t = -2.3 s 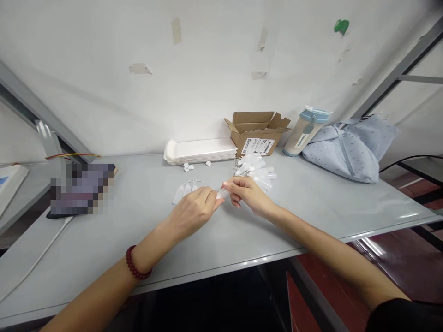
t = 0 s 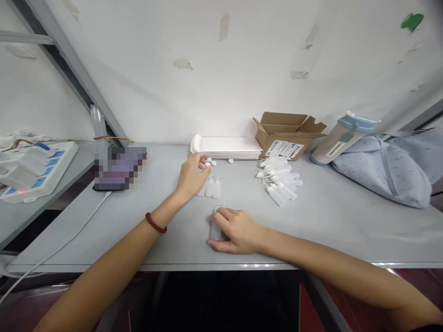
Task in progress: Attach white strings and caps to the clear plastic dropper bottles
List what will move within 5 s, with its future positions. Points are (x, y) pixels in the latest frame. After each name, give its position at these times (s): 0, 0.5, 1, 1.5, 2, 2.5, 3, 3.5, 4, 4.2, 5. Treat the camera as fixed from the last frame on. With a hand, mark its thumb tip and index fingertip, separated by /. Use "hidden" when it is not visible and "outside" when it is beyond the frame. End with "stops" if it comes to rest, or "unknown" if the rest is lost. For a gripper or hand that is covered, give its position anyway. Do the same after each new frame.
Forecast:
clear plastic dropper bottle: (216, 229) (235, 189) (236, 184) (238, 188) (240, 188) (241, 186) (242, 186) (240, 184) (238, 181) stops
small white bottle cap: (207, 164) (216, 168) (228, 174) (233, 183) (235, 183) (236, 182) (237, 181) (231, 179) stops
left hand: (209, 166)/(208, 157) (218, 170)/(217, 164) (227, 175)/(227, 172) (233, 181)/(231, 186) (234, 179)/(233, 181) (235, 185)/(236, 184) (237, 184)/(238, 187) (233, 174)/(222, 188) (235, 177)/(230, 179) (234, 178)/(230, 179) (235, 173)/(228, 191)
right hand: (207, 244)/(212, 224) (231, 194)/(223, 177) (234, 183)/(233, 179) (234, 185)/(236, 181) (236, 183)/(238, 179) (238, 183)/(239, 177) (238, 182)/(240, 177) (233, 188)/(237, 178) (239, 180)/(239, 177) (242, 176)/(241, 179) (241, 178)/(237, 177)

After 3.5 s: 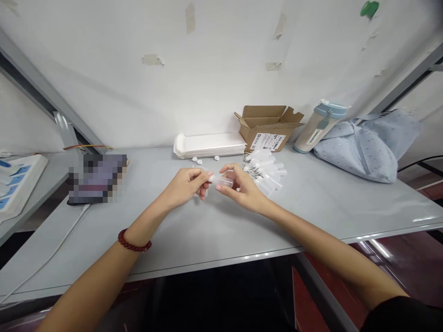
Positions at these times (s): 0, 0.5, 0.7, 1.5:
left hand: (216, 172)/(207, 188) (218, 175)/(215, 178) (217, 176)/(215, 177) (218, 171)/(213, 189)
right hand: (217, 186)/(221, 175) (223, 178)/(224, 174) stops

